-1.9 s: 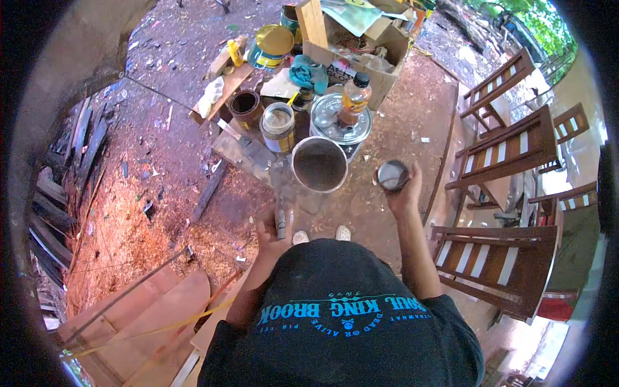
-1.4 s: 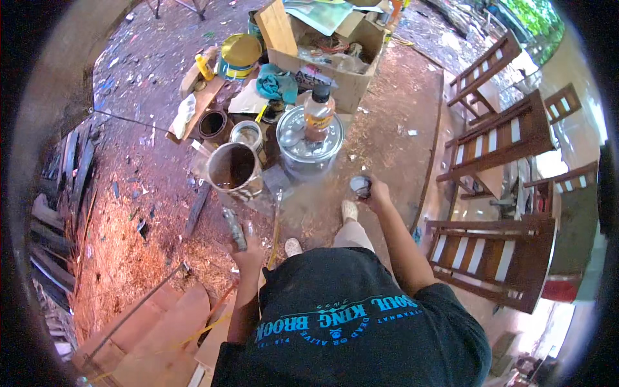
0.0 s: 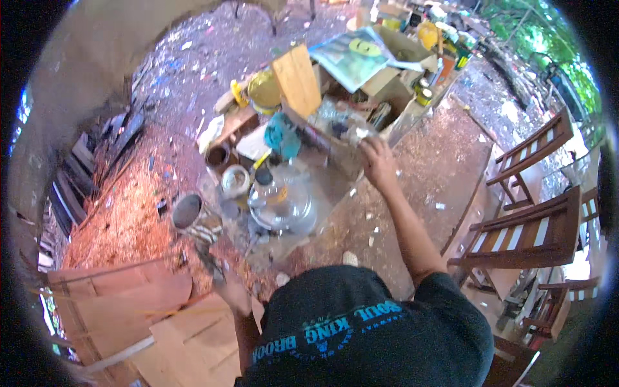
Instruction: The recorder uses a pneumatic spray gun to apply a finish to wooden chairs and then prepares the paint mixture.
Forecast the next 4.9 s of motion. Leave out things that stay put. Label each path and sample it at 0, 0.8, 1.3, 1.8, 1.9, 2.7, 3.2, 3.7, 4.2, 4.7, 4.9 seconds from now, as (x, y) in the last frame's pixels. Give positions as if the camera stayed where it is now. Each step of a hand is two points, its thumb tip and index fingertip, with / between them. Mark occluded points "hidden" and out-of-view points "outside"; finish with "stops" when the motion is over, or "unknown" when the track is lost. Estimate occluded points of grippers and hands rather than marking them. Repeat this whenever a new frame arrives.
metal spray gun with paint cup: (200, 232) (212, 239) (211, 248) (223, 244) (223, 243) (206, 238) (201, 218) (195, 196) (193, 200) (196, 214) (198, 221)
small round metal cup lid: (361, 135) (364, 140) (344, 190) (341, 185) stops
black bottle cap: (263, 176) (263, 176) (263, 176) (263, 176) (263, 176) (263, 174) (264, 169) (278, 166) hidden hidden hidden
left hand: (227, 261)/(226, 257) (235, 269)/(228, 266) (235, 272)/(242, 276) (243, 271)/(245, 275) (241, 272)/(245, 276) (232, 263)/(233, 266) (224, 248)/(211, 240) (215, 232)/(207, 224) (216, 233)/(205, 223) (225, 242)/(215, 234) (229, 249)/(218, 242)
right hand: (369, 154)/(364, 140) (365, 140)/(365, 135) (339, 186)/(341, 183) (340, 187)/(343, 182) (329, 178)/(332, 174) (265, 172)/(263, 162) (252, 179)/(261, 157) (257, 176)/(271, 154) (264, 172)/(269, 163) (270, 181)/(268, 173) (266, 188)/(260, 181)

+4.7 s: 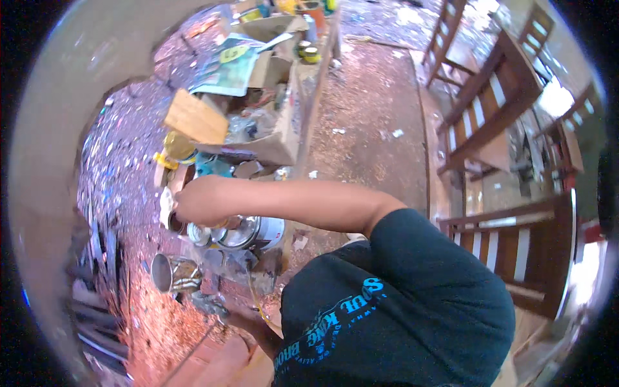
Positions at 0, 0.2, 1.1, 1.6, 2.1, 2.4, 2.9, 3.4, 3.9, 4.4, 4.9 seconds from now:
metal spray gun with paint cup: (186, 282) (192, 286) (199, 271) (182, 260) (171, 257) (169, 259) (167, 259) (163, 257) (160, 258) (158, 256) (155, 255)
left hand: (222, 288)/(212, 287) (228, 291)/(218, 292) (225, 297)/(224, 299) (200, 301)/(195, 300) (185, 301)/(179, 298) (182, 305)/(173, 300) (175, 304)/(166, 301) (172, 302)/(165, 304) (170, 305)/(160, 306) (163, 307)/(156, 305) (160, 303)/(153, 306)
right hand: (204, 215)/(200, 211) (204, 223)/(198, 221) (228, 176)/(219, 178) (233, 226)/(220, 196) (220, 233)/(207, 206) (219, 229)/(210, 204) (221, 226)/(211, 204) (219, 224)/(208, 204) stops

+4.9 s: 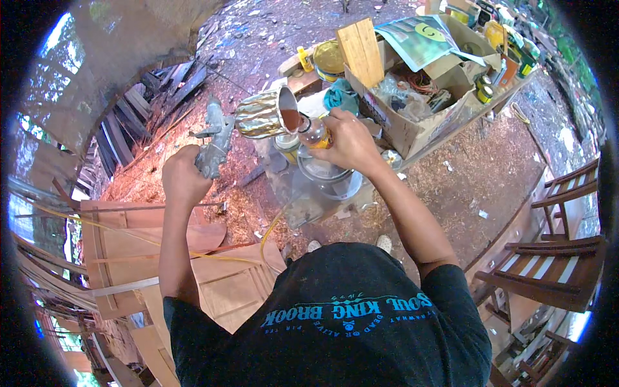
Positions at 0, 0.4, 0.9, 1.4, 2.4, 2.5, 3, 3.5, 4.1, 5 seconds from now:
metal spray gun with paint cup: (242, 122) (242, 120) (243, 116) (248, 111) (253, 114) (256, 118) (256, 144) (221, 179) (207, 185) (191, 184)
plastic bottle with orange label: (315, 134) (316, 133) (315, 134) (319, 133) (321, 136) (324, 137) (330, 139) stops
black bottle cap: hidden hidden hidden hidden hidden hidden hidden (385, 134) (409, 166) (420, 216)
left hand: (207, 160)/(199, 158) (203, 160)/(197, 153) (205, 148)/(192, 148) (205, 141)/(193, 140) (211, 147)/(201, 140) (218, 154)/(209, 148) (246, 183)/(236, 176) (229, 209)/(225, 205) (215, 208)/(209, 207) (182, 203)/(176, 192)
right hand: (316, 148)/(325, 126) (316, 148)/(326, 125) (316, 150)/(325, 125) (319, 147)/(327, 125) (319, 151)/(323, 126) (321, 152)/(325, 126) (330, 157)/(334, 129) (366, 134)/(371, 113) (402, 145)/(400, 146) (419, 207)/(417, 199)

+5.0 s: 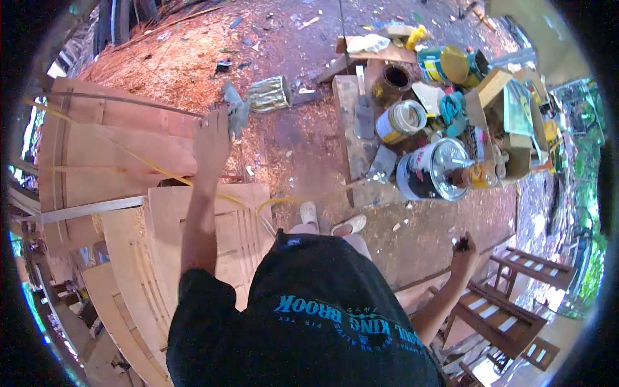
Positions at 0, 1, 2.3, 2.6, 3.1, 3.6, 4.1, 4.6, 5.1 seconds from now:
metal spray gun with paint cup: (253, 101) (262, 102) (264, 125) (264, 125) (264, 124) (265, 130) (268, 140) (263, 155) (250, 168)
plastic bottle with orange label: (474, 176) (474, 176) (474, 176) (474, 176) (474, 176) (474, 176) (474, 176) (476, 177) (533, 175)
black bottle cap: (462, 244) (502, 172) (499, 171) (500, 171) (500, 167) (496, 170) (491, 173) (493, 171) (545, 172)
left hand: (224, 121)/(223, 102) (242, 102)/(241, 98) (248, 130)/(245, 126) (249, 132)/(247, 126) (248, 131)/(244, 124) (248, 137)/(246, 129) (255, 150)/(252, 147) (263, 169)/(253, 164) (254, 189)/(245, 187)
right hand: (466, 237)/(464, 229) (506, 176)/(508, 160) (499, 168)/(501, 163) (503, 169)/(504, 158) (498, 163)/(506, 169) (495, 152)/(502, 172) (498, 157)/(502, 179) (470, 176)/(482, 171) (529, 174)/(536, 172)

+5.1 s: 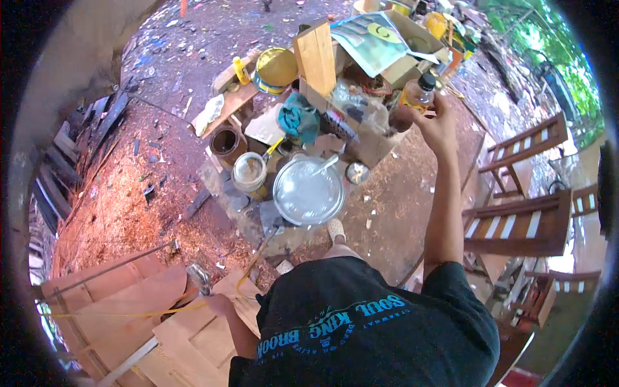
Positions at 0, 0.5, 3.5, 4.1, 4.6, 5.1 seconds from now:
metal spray gun with paint cup: (200, 279) (233, 329) hidden hidden hidden (363, 301)
plastic bottle with orange label: (413, 102) (357, 91) (328, 162) (331, 160) (332, 159) (334, 157)
black bottle cap: (427, 81) (357, 81) hidden hidden hidden (336, 150)
left hand: (213, 291)/(207, 293) (249, 330)/(251, 330) unknown
right hand: (407, 106)/(419, 92) (354, 96)/(356, 83) (333, 167)/(326, 144) (332, 163)/(329, 158) (325, 160)/(325, 155) (311, 29)/(315, 21)

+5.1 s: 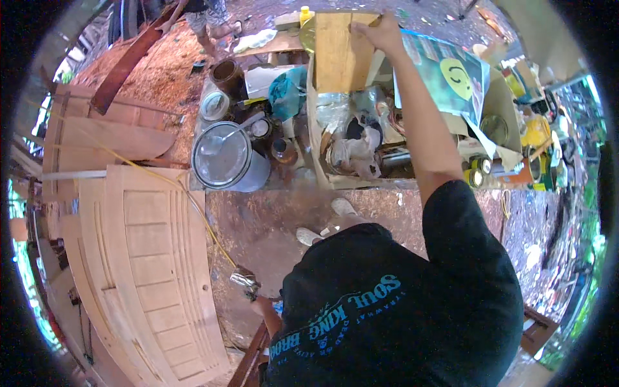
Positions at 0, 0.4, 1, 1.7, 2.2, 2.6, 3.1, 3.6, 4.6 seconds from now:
metal spray gun with paint cup: (246, 282) (269, 295) (269, 297) (285, 296) (282, 287) (290, 294) (296, 288) (281, 286) (301, 285)
small light wooden board: (345, 52) (376, 67) (385, 69) stops
clear bottle with white contents: hidden hidden (321, 99) (355, 86) (348, 82) (320, 93) (325, 88) (312, 110) (318, 154)
left hand: (260, 289)/(263, 292) (279, 302)/(282, 306) (282, 303)/(285, 306) (300, 303)/(302, 307) (294, 297)/(297, 300) (304, 303)/(306, 305) (310, 297)/(309, 299) (297, 304)/(279, 311) (311, 299)/(304, 299)
right hand: (359, 19)/(375, 14) (389, 40)/(394, 26) (332, 99)/(327, 88) (348, 76)/(355, 82) (338, 73)/(350, 76) (315, 76)/(312, 66) (310, 61)/(320, 57) (297, 105)/(299, 101) (321, 244)/(323, 240)

